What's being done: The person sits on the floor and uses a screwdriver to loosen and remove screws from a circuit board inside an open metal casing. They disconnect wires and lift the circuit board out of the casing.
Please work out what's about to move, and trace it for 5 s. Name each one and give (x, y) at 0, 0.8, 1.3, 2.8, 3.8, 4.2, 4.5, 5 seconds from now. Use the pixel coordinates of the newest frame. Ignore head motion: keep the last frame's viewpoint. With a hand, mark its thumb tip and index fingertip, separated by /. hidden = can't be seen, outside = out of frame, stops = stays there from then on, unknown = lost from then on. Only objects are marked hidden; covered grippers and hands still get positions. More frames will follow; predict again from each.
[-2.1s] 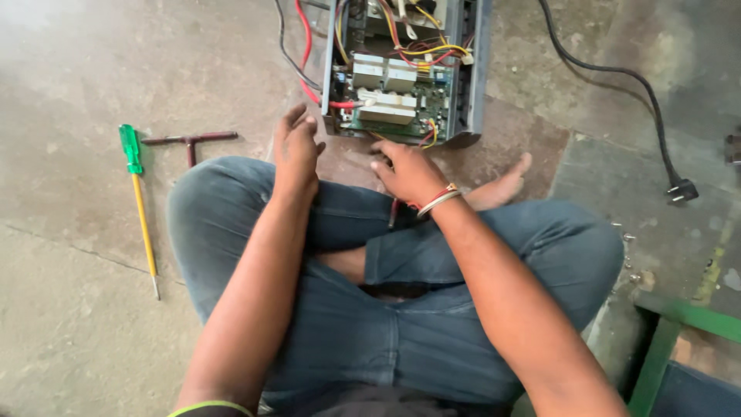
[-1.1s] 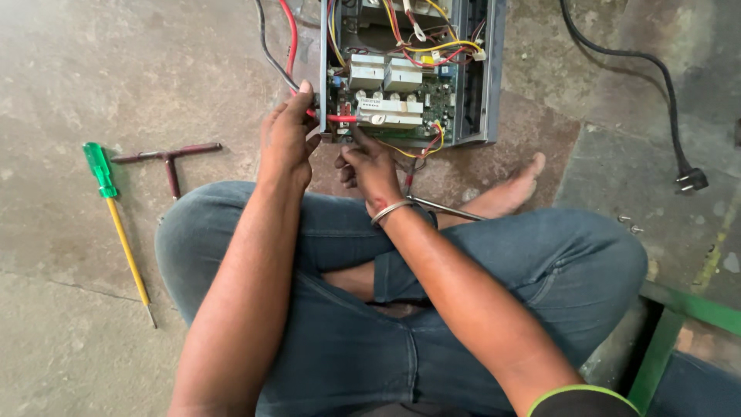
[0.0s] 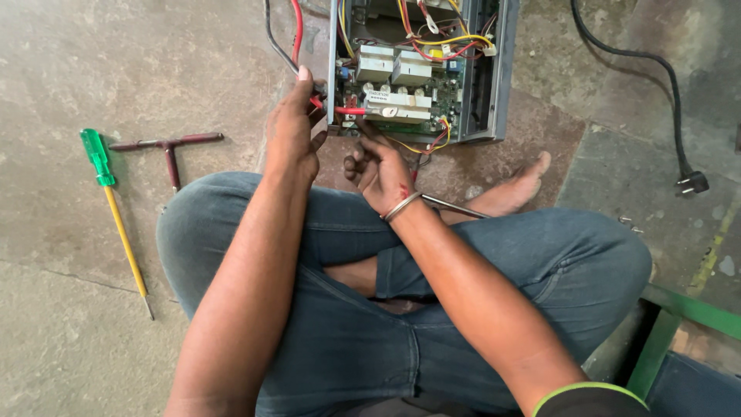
left hand: (301, 73)/(320, 89) (326, 141)/(337, 132) (388, 142)/(344, 133) (383, 138)/(379, 132) stops
right hand: (364, 139)/(358, 119) (362, 141)/(360, 118) (376, 136)/(348, 136) (357, 150)/(351, 142) (363, 155)/(356, 140) (365, 151)/(361, 138) (361, 143)/(351, 141) (354, 155)/(351, 146)

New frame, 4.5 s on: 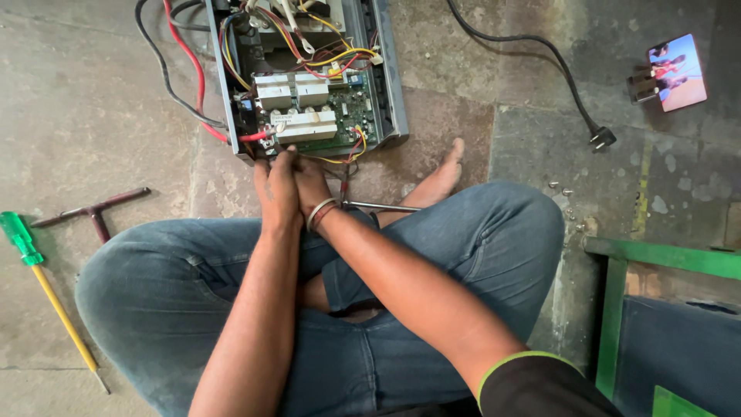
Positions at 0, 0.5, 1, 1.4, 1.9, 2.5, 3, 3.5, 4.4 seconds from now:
left hand: (289, 150)/(285, 151) (289, 147)/(284, 147) (289, 153)/(282, 144) (288, 152)/(276, 139) (297, 158)/(281, 148) (305, 158)/(281, 141) (295, 159)/(269, 140) (285, 162)/(270, 149) (308, 146)/(274, 159)
right hand: (282, 162)/(272, 163) (278, 174)/(274, 168) (283, 174)/(275, 168) (281, 173)/(275, 165) (291, 175)/(284, 167) (290, 165)/(272, 144) (289, 175)/(275, 143) (285, 176)/(267, 144) (294, 150)/(273, 149)

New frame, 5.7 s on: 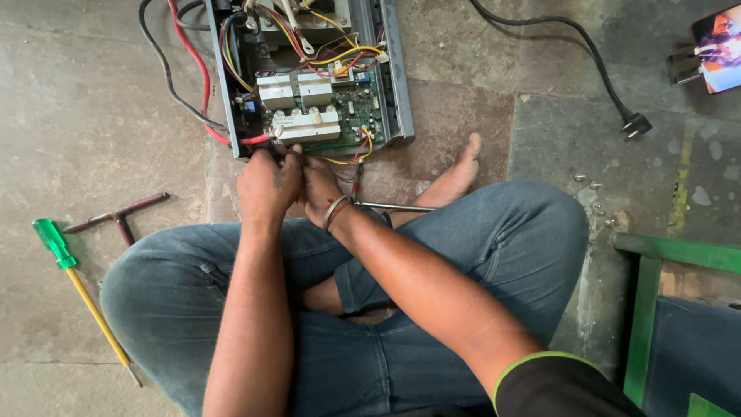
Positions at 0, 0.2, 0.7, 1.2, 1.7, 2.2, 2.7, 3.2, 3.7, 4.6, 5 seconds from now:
left hand: (295, 148)/(278, 166) (297, 149)/(278, 166) (296, 148)/(279, 165) (296, 147)/(283, 167) (293, 147)/(282, 167) (284, 149)/(276, 165) (292, 157)/(284, 160) (326, 171)/(334, 173) (245, 147)/(259, 150) (149, 140)/(152, 127) (144, 138)/(148, 124)
right hand: (295, 158)/(281, 153) (294, 155)/(278, 152) (292, 153)/(277, 152) (293, 154)/(279, 154) (295, 151)/(278, 154) (291, 158)/(280, 151) (303, 156)/(296, 154) (332, 180)/(337, 170) (516, 118)/(527, 115) (370, 213)/(370, 199) (320, 188)/(306, 174)

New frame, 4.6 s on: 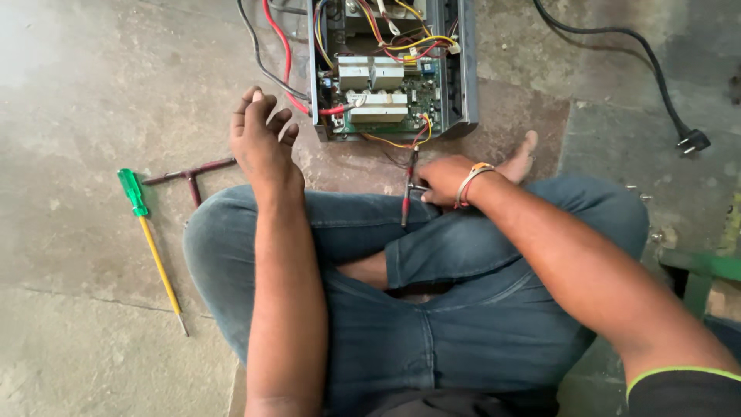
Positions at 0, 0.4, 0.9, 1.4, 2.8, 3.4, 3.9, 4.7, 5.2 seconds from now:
green-handled screwdriver with yellow shaft: (150, 240) (150, 240) (150, 240) (150, 240) (98, 137) (493, 54) (398, 91) stops
left hand: (258, 99)/(257, 91) (260, 93)/(262, 84) (265, 93)/(266, 83) (259, 96)/(260, 82) (135, 253)/(155, 232) (373, 112)/(382, 83) (383, 117)/(376, 108) stops
right hand: (423, 200)/(423, 187) (384, 167)/(372, 154) (353, 151)/(354, 155) (400, 183)/(408, 173) (513, 93)/(508, 83) (546, 21)/outside (469, 74)/(366, 82) (462, 83)/(363, 92) (471, 75)/(367, 96)

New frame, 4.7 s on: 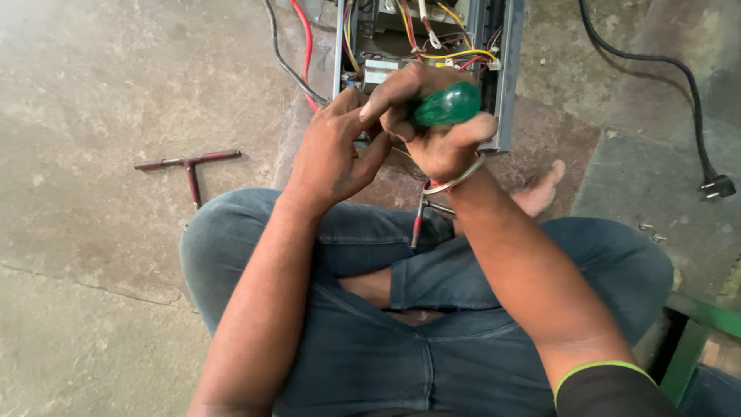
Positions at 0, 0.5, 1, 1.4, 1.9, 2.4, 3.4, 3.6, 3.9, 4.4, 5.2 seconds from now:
green-handled screwdriver with yellow shaft: (417, 119) (420, 116) (420, 121) (418, 119) (400, 104) (366, 88) (380, 113) (368, 117) (373, 127) (386, 125) (386, 121)
left hand: (387, 137)/(387, 120) (392, 141)/(389, 126) (387, 144)/(389, 130) (387, 143)/(387, 129) (382, 122)/(379, 116) (373, 125)/(374, 108) (380, 123)/(378, 112) (372, 120)/(371, 109) (376, 128)/(380, 109) (379, 131)/(385, 109) (387, 126)/(387, 97)
right hand: (502, 140)/(377, 116) (514, 130)/(381, 120) (504, 142)/(380, 127) (502, 135)/(378, 124) (424, 81)/(389, 65) (375, 68)/(351, 56) (441, 24)/(370, 67) (393, 107)/(365, 62) (413, 108)/(355, 60) (450, 83)/(383, 57) (448, 75)/(385, 56)

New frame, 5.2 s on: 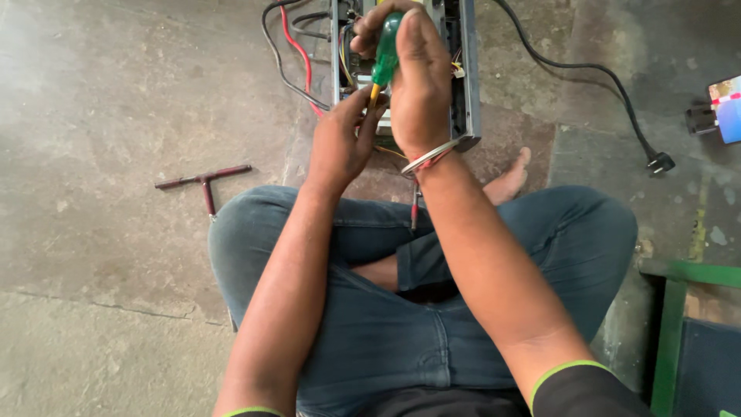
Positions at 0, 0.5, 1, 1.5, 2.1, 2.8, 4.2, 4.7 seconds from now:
green-handled screwdriver with yellow shaft: (379, 79) (380, 78) (381, 79) (381, 83) (517, 36) (580, 61) (504, 67) (506, 71)
green circuit board with heat sinks: (412, 104) (412, 104) (412, 104) (412, 104) (412, 104) (409, 106) (393, 100) (394, 100)
left hand: (377, 109)/(375, 86) (375, 104)/(372, 93) (378, 106)/(368, 92) (379, 108)/(373, 88) (361, 146)/(364, 148) (365, 140)/(356, 151) (405, 134)/(412, 140) (410, 136)/(413, 142)
right hand: (415, 20)/(374, 27) (414, 20)/(371, 25) (413, 23)/(374, 31) (427, 16)/(374, 31) outside/(520, 15) (626, 4)/(601, 35) (506, 29)/(488, 44) (506, 33)/(489, 49)

